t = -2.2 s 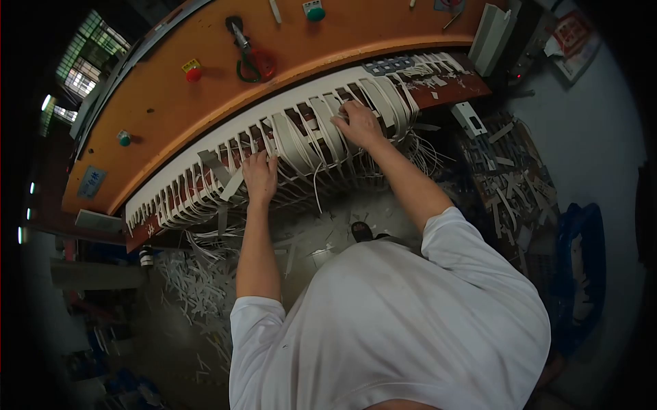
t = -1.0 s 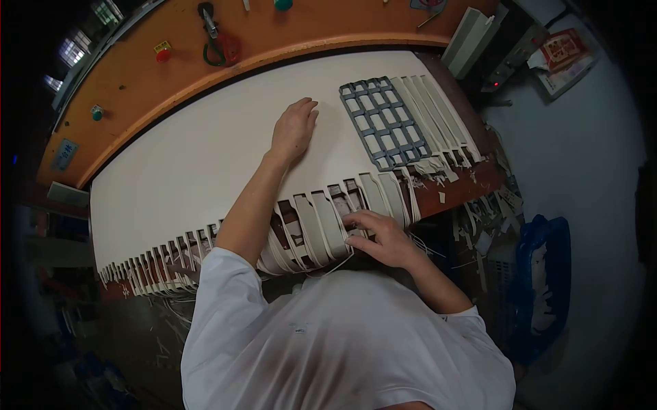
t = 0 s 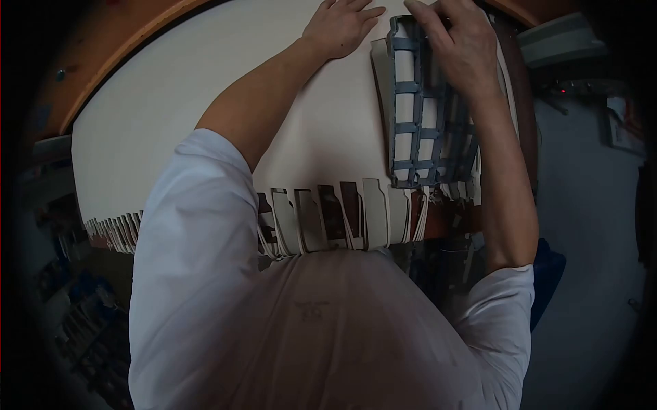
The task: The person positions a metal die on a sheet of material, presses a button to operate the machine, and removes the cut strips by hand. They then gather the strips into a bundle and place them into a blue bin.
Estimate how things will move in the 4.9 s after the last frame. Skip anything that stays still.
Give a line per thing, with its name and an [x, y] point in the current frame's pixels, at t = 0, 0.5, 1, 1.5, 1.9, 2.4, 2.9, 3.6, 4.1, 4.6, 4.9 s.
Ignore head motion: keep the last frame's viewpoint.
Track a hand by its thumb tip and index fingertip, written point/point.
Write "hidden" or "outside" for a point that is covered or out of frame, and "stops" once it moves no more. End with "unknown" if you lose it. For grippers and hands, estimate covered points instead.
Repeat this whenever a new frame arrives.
blue-grey metal grid cutting die: [429, 113] [502, 221] [527, 200] [506, 173] [507, 179] [508, 165] [519, 179] [514, 161] [542, 183] [531, 180] [539, 189]
bundle of cream cut strips: hidden [505, 231] [548, 246] [546, 240] [554, 223] [569, 235] [574, 239] [567, 312] [563, 269] [557, 275] [554, 263]
left hand: [379, 20]/[382, 2] [379, 25]/[374, 1] [556, 164]/[553, 126] [558, 165]/[548, 135] [559, 173]/[547, 144] [556, 196]/[547, 164] [569, 222]/[559, 185] [568, 272]/[547, 189] [572, 256]/[560, 187] [571, 243]/[553, 189] [563, 231]/[552, 192]
right hand: [413, 0]/[427, 8] [577, 319]/[579, 262] [624, 256]/[598, 230] [555, 207]/[553, 161] [556, 211]/[543, 164] [549, 188]/[538, 153] [554, 213]/[543, 187] [560, 177]/[546, 147] [562, 277]/[566, 206] [548, 272]/[536, 217] [555, 279]/[555, 218]

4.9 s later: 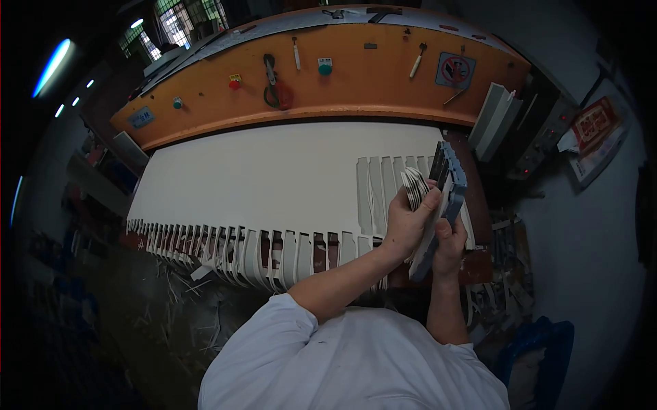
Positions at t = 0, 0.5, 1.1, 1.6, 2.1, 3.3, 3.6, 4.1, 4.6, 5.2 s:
blue-grey metal grid cutting die: [443, 203] [466, 196] [464, 189] [443, 165] [422, 209] [422, 209] [422, 209] [421, 210] [428, 209] [408, 196]
bundle of cream cut strips: [415, 195] [411, 202] [407, 199] [282, 193] [320, 216] outside [529, 403] hidden hidden hidden
left hand: [434, 193]/[430, 185] [440, 208]/[435, 190] [436, 204]/[435, 195] [273, 154]/[289, 155] [319, 182]/[332, 188] [455, 311]/[457, 301] [387, 318]/[389, 311] [309, 276]/[307, 261] [297, 258]/[297, 236] [294, 259]/[294, 238]
right hand: [442, 220]/[438, 198] [445, 220]/[462, 203] [438, 220]/[439, 203] [417, 162]/[428, 166] [336, 244]/[351, 226] [534, 409]/outside [512, 378]/[519, 381] [455, 249]/[464, 235] [419, 208]/[433, 187] [385, 190]/[416, 171]

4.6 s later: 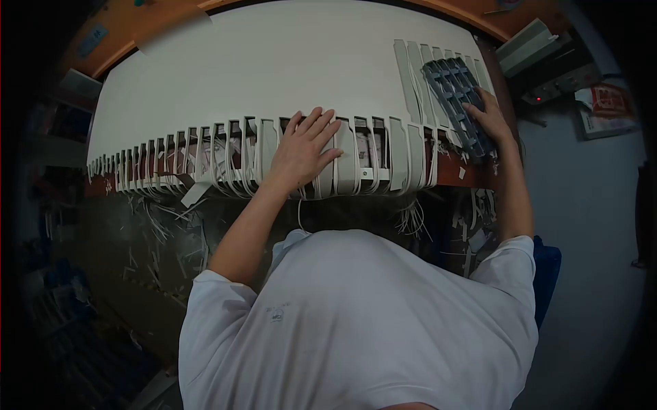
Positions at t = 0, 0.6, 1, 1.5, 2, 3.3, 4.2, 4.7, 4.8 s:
blue-grey metal grid cutting die: [459, 106] [450, 88] [375, 70] [370, 73] [364, 73] [366, 70] [375, 71] [370, 78] [370, 80]
left hand: [337, 151]/[337, 122] [335, 152]/[333, 124] [332, 152]/[327, 124] [337, 117]/[332, 85] [343, 118]/[343, 88] stops
right hand: [467, 105]/[478, 87] [447, 79]/[479, 69] [366, 61]/[399, 53] [391, 72]/[406, 57] [399, 84]/[403, 69] [404, 83]/[406, 71] [419, 118]/[418, 104] [390, 155]/[398, 141] [367, 161]/[375, 150]

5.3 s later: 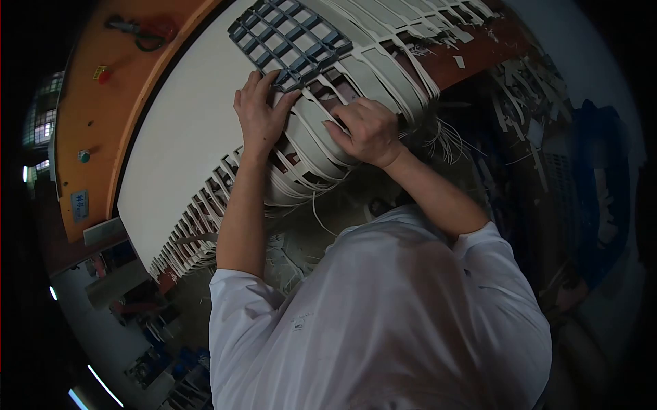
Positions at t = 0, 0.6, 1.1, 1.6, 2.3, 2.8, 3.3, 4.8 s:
large cream sheet of material: [226, 102] [226, 116] [233, 121] [238, 109] [256, 122] [263, 170] [247, 213] [217, 137]
left hand: [297, 93]/[275, 73] [300, 94]/[281, 76] [297, 93]/[274, 73] [293, 92]/[269, 69] [302, 179]/[276, 174] [304, 186]/[277, 185] [302, 194]/[274, 192] [229, 136]/[219, 126]
right hand: [331, 123]/[339, 114] [330, 125]/[345, 123] [332, 133]/[346, 126] [341, 135]/[347, 122] [334, 143]/[343, 126] [342, 143]/[343, 120] [319, 142]/[327, 119] [342, 152]/[344, 128]

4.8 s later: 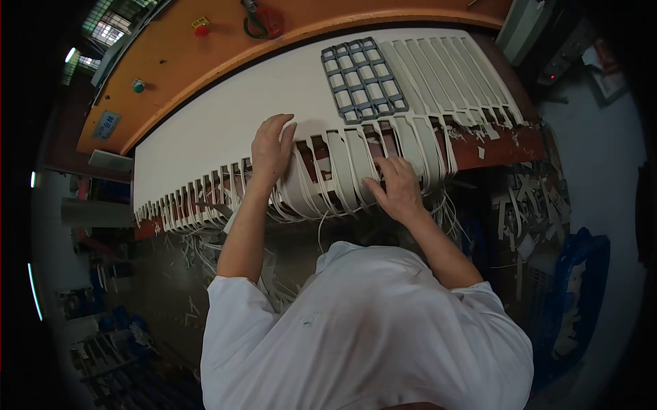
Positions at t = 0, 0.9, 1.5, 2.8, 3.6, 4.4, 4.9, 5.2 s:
blue-grey metal grid cutting die: [363, 80] [373, 91] [367, 73] [407, 83] [413, 77] [406, 76] [413, 78] [412, 78]
bundle of cream cut strips: hidden hidden hidden hidden [351, 57] [381, 42] [325, 54] [382, 60]
left hand: [293, 127]/[290, 116] [319, 41]/[321, 33] [322, 44]/[320, 33] [416, 50]/[415, 40] [353, 43]/[359, 52] [400, 44]/[402, 47] [324, 44]/[330, 50] [405, 57]/[403, 58]
right hand: [369, 180]/[379, 162] [324, 48]/[334, 45] [334, 16]/[357, 26] [425, 54]/[423, 46] [431, 51]/[426, 42] [419, 54]/[407, 53] [420, 52]/[413, 51] [419, 49]/[414, 46]

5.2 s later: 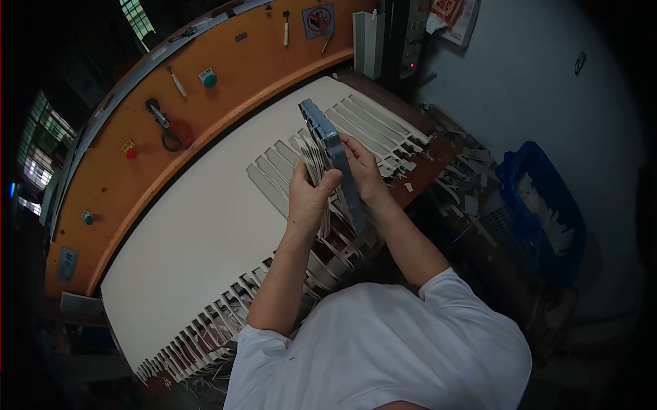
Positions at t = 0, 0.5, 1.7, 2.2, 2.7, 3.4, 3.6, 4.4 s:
blue-grey metal grid cutting die: [335, 164] [332, 158] [331, 150] [330, 141] [278, 171] [297, 178] stops
bundle of cream cut strips: [316, 174] [318, 179] [313, 177] [296, 174] [195, 288] [315, 210] [468, 161] hidden
left hand: [341, 172]/[327, 158] [325, 158]/[321, 152] [325, 152]/[319, 148] [308, 162]/[307, 159] [164, 279]/[172, 267] [281, 192]/[295, 175] [343, 178]/[334, 166] [291, 260]/[276, 244]
right hand: [338, 145]/[329, 139] [339, 180]/[330, 155] [331, 162]/[335, 149] [325, 160]/[314, 157] [239, 176]/[252, 162] [329, 242]/[331, 212] [464, 186]/[476, 176] [379, 166]/[382, 144]

